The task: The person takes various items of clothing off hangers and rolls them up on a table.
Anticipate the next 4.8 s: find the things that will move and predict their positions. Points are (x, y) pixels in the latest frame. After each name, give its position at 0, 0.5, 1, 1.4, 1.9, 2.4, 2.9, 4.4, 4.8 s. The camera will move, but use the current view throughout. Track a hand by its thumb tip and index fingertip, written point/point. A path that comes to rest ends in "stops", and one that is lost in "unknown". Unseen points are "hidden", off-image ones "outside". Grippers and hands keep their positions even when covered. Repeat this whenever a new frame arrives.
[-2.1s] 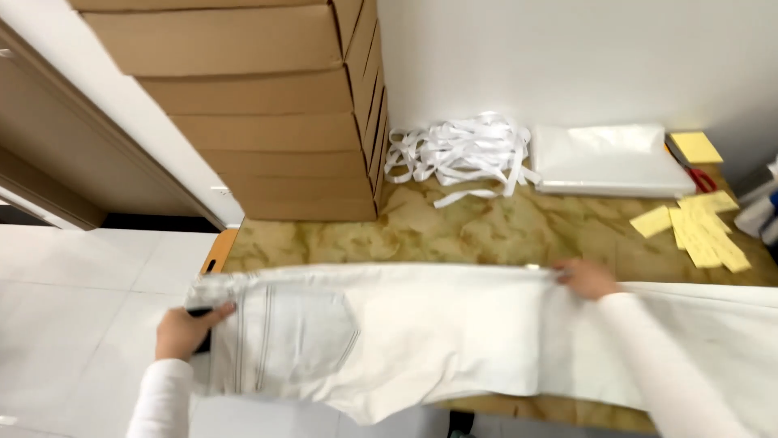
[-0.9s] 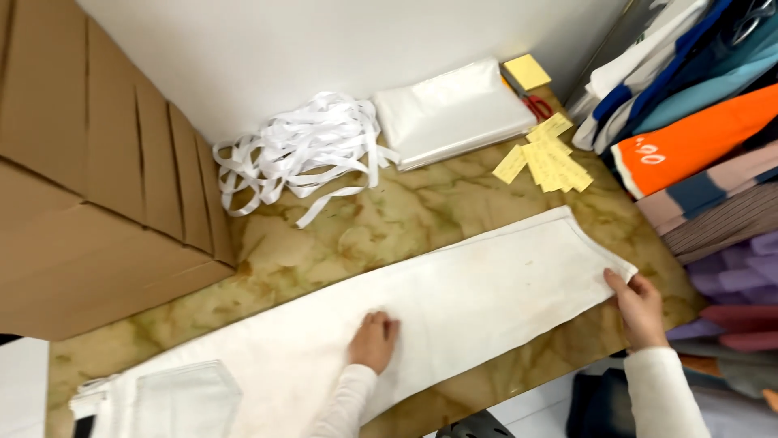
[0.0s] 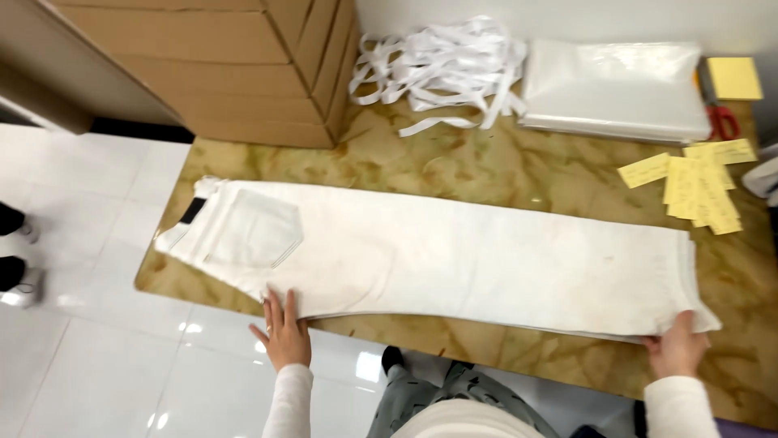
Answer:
white jeans: (432, 258) (432, 263) (425, 271) (418, 273) (364, 257) (363, 260) (330, 252) (349, 261) (345, 264)
left hand: (308, 318)/(291, 289) (280, 320)/(290, 288) (292, 319)/(286, 288) (288, 249)/(276, 226) (272, 238)/(267, 210) (207, 230)/(184, 240) (232, 245)/(230, 242) (302, 263)/(285, 245) (274, 250)/(265, 260)
right hand: (692, 306)/(688, 300) (709, 324)/(710, 327) unknown

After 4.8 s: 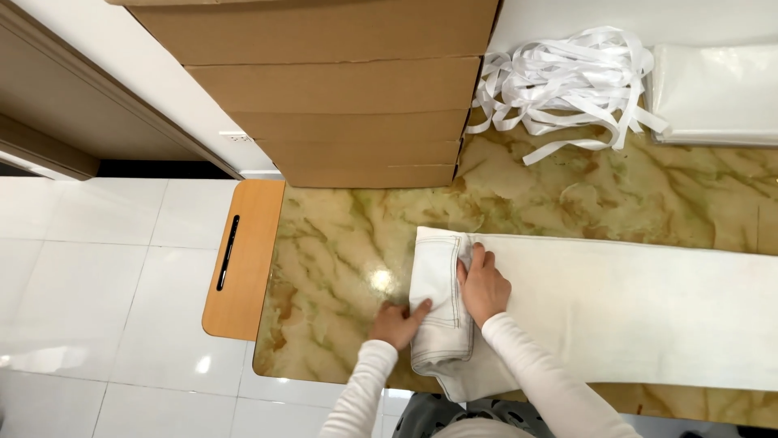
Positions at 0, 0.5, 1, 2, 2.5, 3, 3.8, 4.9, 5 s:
white jeans: (523, 310) (551, 312) (569, 314) (658, 318) (720, 321) (725, 323) (641, 310) (625, 315) (628, 315)
left hand: (427, 305)/(405, 315) (535, 326)/(507, 320) (507, 309)/(491, 308) (640, 337)/(602, 321) (646, 289)/(651, 275) (664, 284)/(670, 260) (659, 306)/(631, 304) (614, 269)/(574, 252) (627, 271)/(571, 257)
right hand: (460, 263)/(477, 254) (515, 265)/(499, 277) (532, 286)/(536, 297) (649, 299)/(629, 311) (633, 351)/(678, 319) (605, 359)/(672, 321) (610, 302)/(590, 306) (622, 311)/(615, 329) (629, 315)/(621, 324)

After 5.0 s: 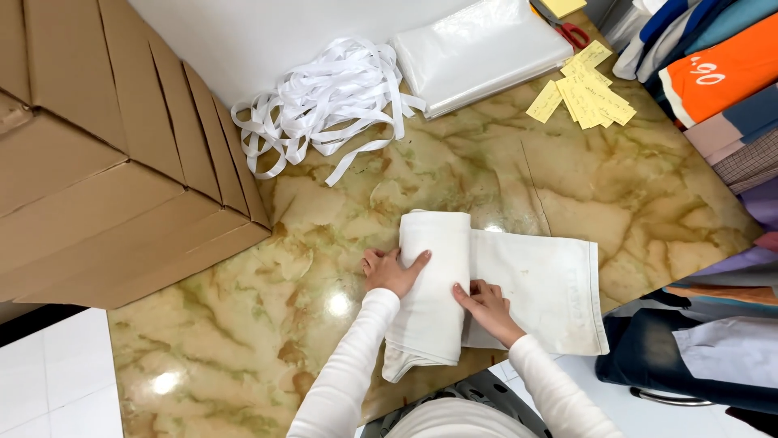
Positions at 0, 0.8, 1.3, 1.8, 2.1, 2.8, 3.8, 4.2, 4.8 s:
white jeans: (456, 290) (510, 294) (529, 288) (532, 296) (544, 285) (517, 246) (256, 328) (176, 312) (174, 300)
left hand: (430, 256)/(397, 258) (516, 283)/(491, 280) (577, 278)/(564, 269) (522, 279)/(500, 284) (567, 277)/(533, 274) (519, 243)/(486, 207) (241, 332)/(265, 321) (163, 318)/(188, 324) (222, 320)/(239, 321)
right hand: (453, 290)/(465, 294) (507, 282)/(500, 281) (581, 289)/(562, 283) (560, 299)/(572, 273) (563, 283)/(552, 277) (537, 255)/(536, 251) (264, 292)/(270, 274) (358, 270)/(360, 266) (434, 269)/(425, 265)

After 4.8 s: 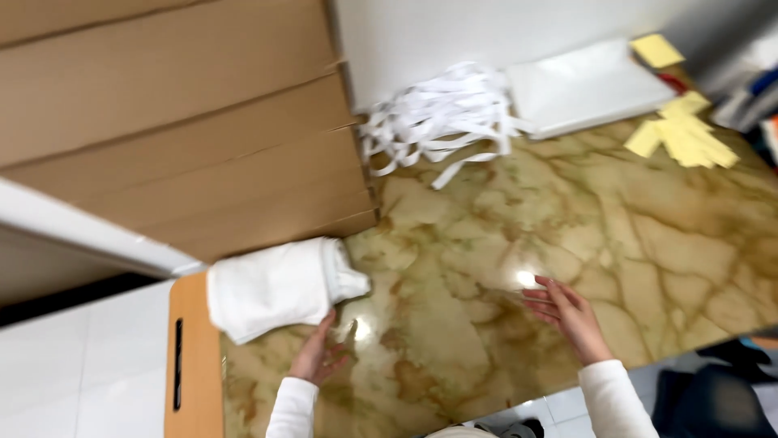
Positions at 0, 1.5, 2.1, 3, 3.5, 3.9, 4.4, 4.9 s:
left hand: (328, 313)/(331, 319) outside outside unknown
right hand: (554, 284)/(536, 281) outside unknown

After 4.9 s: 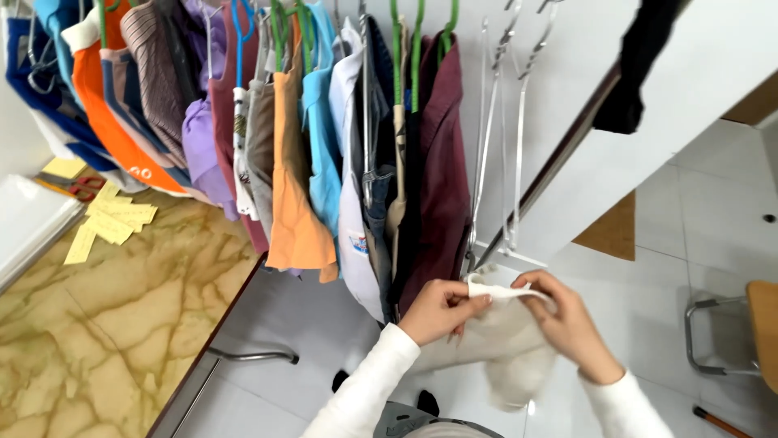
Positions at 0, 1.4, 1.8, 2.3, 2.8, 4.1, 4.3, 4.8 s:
white T-shirt: (504, 341) outside outside outside outside outside outside outside
left hand: (484, 297)/(484, 307) (573, 405)/(607, 386) (624, 337)/(620, 325) outside (736, 265)/(758, 264) outside outside outside
right hand: (522, 298)/(517, 287) outside outside unknown

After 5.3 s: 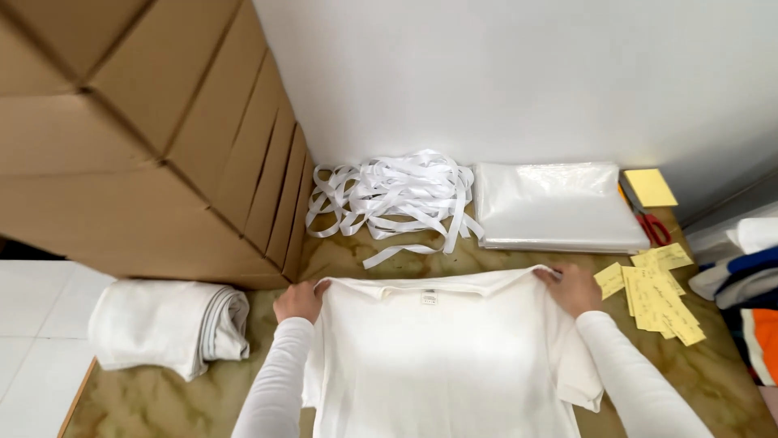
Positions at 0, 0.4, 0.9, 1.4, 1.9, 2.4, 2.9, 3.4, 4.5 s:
white T-shirt: (440, 365) (438, 345) (444, 374) (447, 380) (451, 381) (447, 370) (445, 370) (450, 394) (438, 417)
left hand: (328, 282)/(316, 289) (330, 291)/(314, 301) (286, 365)/(276, 361) (332, 307)/(320, 321) (360, 348)/(356, 347) (338, 345)/(340, 352) (333, 298)/(332, 302) (320, 366)/(317, 360) (329, 361)/(318, 352)
right hand: (534, 270)/(550, 270) (538, 281)/(555, 293) (612, 317)/(616, 326) (569, 328)/(589, 333) (536, 325)/(555, 300) (526, 330)/(515, 314) (533, 283)/(536, 282) (562, 322)/(555, 313) (536, 344)/(538, 328)

